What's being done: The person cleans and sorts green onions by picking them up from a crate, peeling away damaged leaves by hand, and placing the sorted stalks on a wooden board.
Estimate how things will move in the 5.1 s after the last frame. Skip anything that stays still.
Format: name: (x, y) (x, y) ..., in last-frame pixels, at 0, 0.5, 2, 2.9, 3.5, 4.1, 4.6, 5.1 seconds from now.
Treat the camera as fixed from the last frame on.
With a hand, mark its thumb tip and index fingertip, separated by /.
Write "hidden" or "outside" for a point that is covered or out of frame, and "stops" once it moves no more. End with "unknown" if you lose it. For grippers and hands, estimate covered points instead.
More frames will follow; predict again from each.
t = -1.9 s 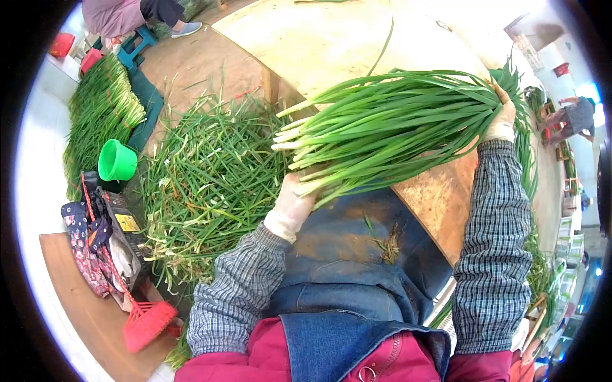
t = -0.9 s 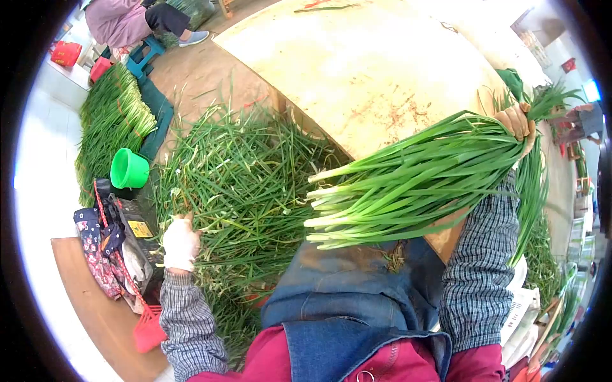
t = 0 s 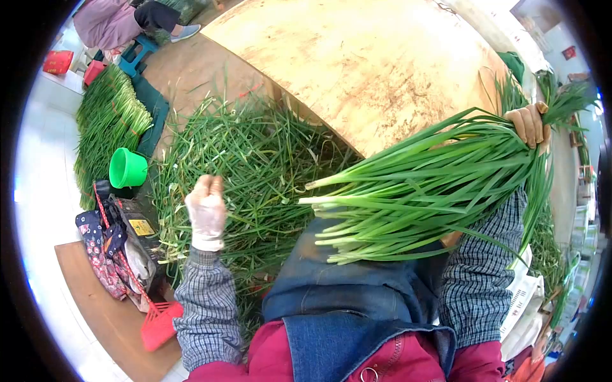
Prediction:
left hand: (227, 175)/(227, 187) (343, 203)/(340, 194) (292, 216)/(293, 205) (338, 219)/(344, 204) (229, 230)/(229, 223) (320, 227)/(314, 220) (348, 193)/(350, 186) (272, 189)/(263, 197)
right hand: (549, 127)/(547, 109) (557, 132)/(553, 109) (551, 123)/(545, 101) (543, 120)/(536, 99) (543, 123)/(538, 108) (544, 122)/(536, 100) stops

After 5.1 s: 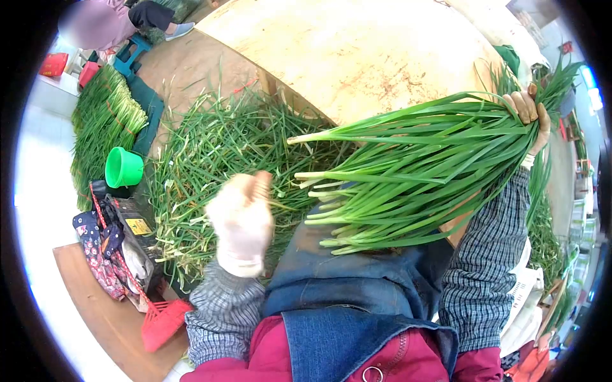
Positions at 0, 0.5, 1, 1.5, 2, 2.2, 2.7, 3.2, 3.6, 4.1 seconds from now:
bunch of green onions: (430, 170) (435, 170) (433, 157) (429, 161) (428, 163) (431, 161) (406, 79) (378, 72) stops
left hand: (266, 178)/(258, 186) (316, 151)/(315, 142) (310, 176)/(310, 170) (305, 153)/(310, 153) (184, 217)/(181, 210) (272, 199)/(263, 166) (320, 137)/(324, 106) (290, 125)/(290, 114) (342, 156)/(338, 146) (384, 189)/(379, 185)
right hand: (542, 107)/(532, 83) (546, 111)/(539, 90) (537, 78)/(525, 54) (535, 83)/(526, 60) (534, 86)/(523, 65) (535, 82)/(524, 61) outside (489, 102)/(469, 101) (389, 168)/(375, 166) (410, 157)/(400, 161)

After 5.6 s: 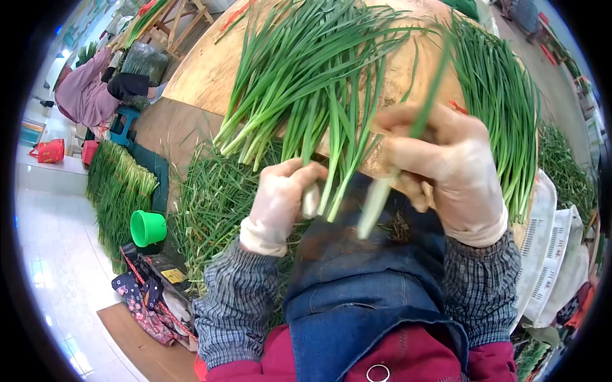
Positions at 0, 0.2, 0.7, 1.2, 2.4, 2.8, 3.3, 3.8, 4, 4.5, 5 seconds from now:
bunch of green onions: (311, 76) (311, 76) (311, 76) (311, 76) (311, 76) (311, 76) (311, 76) (334, 106) (335, 108) (352, 115) (349, 114)
thin green onion leaf: (416, 129) (188, 151) hidden hidden hidden hidden hidden hidden hidden hidden hidden
left hand: (316, 170)/(324, 178) (259, 215)/(268, 212) (299, 223)/(292, 209) (336, 197)/(332, 187) (331, 214)/(335, 210) (242, 245)/(239, 240) (305, 171)/(312, 177) (312, 185)/(321, 193) (312, 184)/(320, 193) (311, 162)/(315, 165) (335, 202)/(332, 198)
right hand: (384, 147)/(377, 132) (224, 192)/(243, 163) (355, 182)/(355, 191) (380, 175)/(373, 173) (371, 185)/(367, 193) (362, 173)/(350, 180) (327, 163)/(327, 175) (331, 170)/(322, 178) (332, 177)/(331, 182) (341, 179)/(342, 185) (341, 180)/(341, 187)

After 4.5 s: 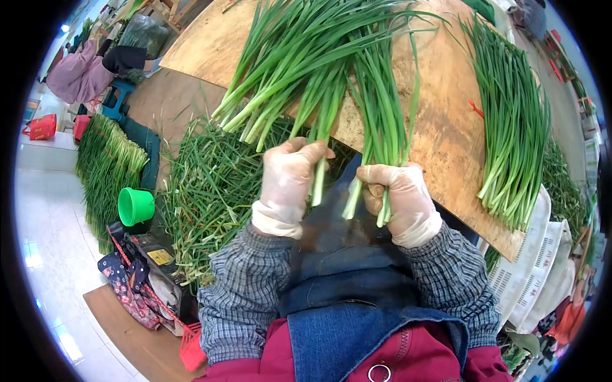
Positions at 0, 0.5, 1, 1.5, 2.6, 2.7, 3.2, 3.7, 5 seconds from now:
bunch of green onions: (373, 100) (372, 100) (375, 101) (371, 108) (374, 100) (374, 99) (375, 84) (361, 86) (349, 93)
left hand: (327, 146)/(330, 150) (351, 192)/(347, 187) (358, 189)/(352, 185) (304, 195)/(312, 197) (340, 192)/(341, 194) (340, 196)/(341, 193) (325, 169)/(324, 160) (272, 142)/(251, 125) (343, 138)/(344, 144)
right hand: (361, 168)/(361, 175) (360, 169)/(360, 176) (363, 165)/(362, 173) (345, 174)/(341, 179) (355, 160)/(335, 161) (354, 161)/(336, 162) (357, 159)/(351, 161) (355, 161)/(343, 163) (371, 147)/(349, 152)

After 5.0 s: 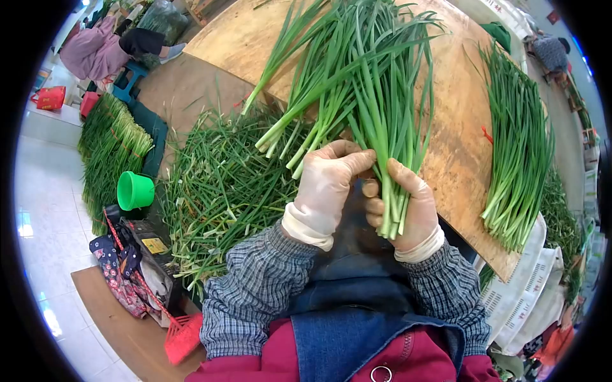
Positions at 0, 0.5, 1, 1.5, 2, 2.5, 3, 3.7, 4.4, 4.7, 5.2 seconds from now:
bunch of green onions: (390, 110) (399, 111) (403, 111) (392, 119) (386, 121) (385, 123) (383, 126) (386, 128) (397, 125) (397, 120) (392, 112)
thin green onion stalk: hidden hidden (326, 160) (326, 160) (326, 160) (326, 160) (326, 160) (326, 160) (326, 187) hidden hidden
left hand: (372, 149)/(370, 155) (330, 152)/(331, 153) (348, 183)/(355, 186) (337, 202)/(342, 198) (352, 193)/(352, 196) (355, 192)/(355, 199) (343, 195)/(345, 200) (242, 241)/(240, 236) (301, 201)/(307, 208) (196, 247)/(191, 245) (361, 214)/(365, 197)
right hand: (396, 161)/(374, 163) (393, 170)/(385, 173) (390, 170)/(383, 170) (372, 184)/(372, 181) (365, 183)/(362, 181) (368, 183)/(355, 182) (361, 185)/(349, 183) (368, 185)/(357, 177) (373, 182)/(362, 176) (374, 183)/(359, 168) (371, 182)/(364, 170)

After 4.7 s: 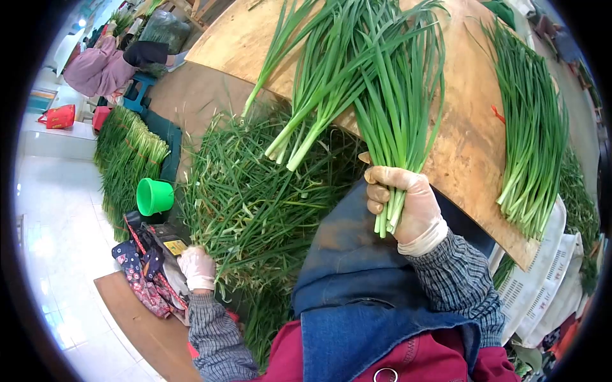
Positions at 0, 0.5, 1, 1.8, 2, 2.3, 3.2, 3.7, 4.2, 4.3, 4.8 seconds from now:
bunch of green onions: (398, 105) (392, 97) (397, 96) (381, 103) (379, 100) (397, 98) (392, 94) (403, 91) (405, 96) (405, 96) (416, 93)
single green onion: (274, 55) (274, 55) (274, 55) (274, 55) (274, 55) (274, 55) (274, 55) (334, 83) hidden hidden hidden
left hand: (213, 246)/(209, 244) (366, 204)/(368, 186) (294, 159)/(289, 136) (335, 188)/(332, 167) (360, 180)/(352, 149) (369, 195)/(376, 161) (304, 133)/(300, 119) (332, 159)/(325, 131) (364, 147)/(360, 120) (384, 142)/(385, 117) (245, 174)/(226, 154)
right hand: (378, 172)/(364, 157) (375, 171)/(368, 159) (381, 173)/(368, 160) (383, 169)/(362, 161) (384, 167)/(371, 155) (405, 167)/(386, 151) (411, 173)/(382, 154) (409, 174)/(384, 155) (424, 183)/(398, 162) (431, 188)/(400, 164) (403, 215)/(386, 190)

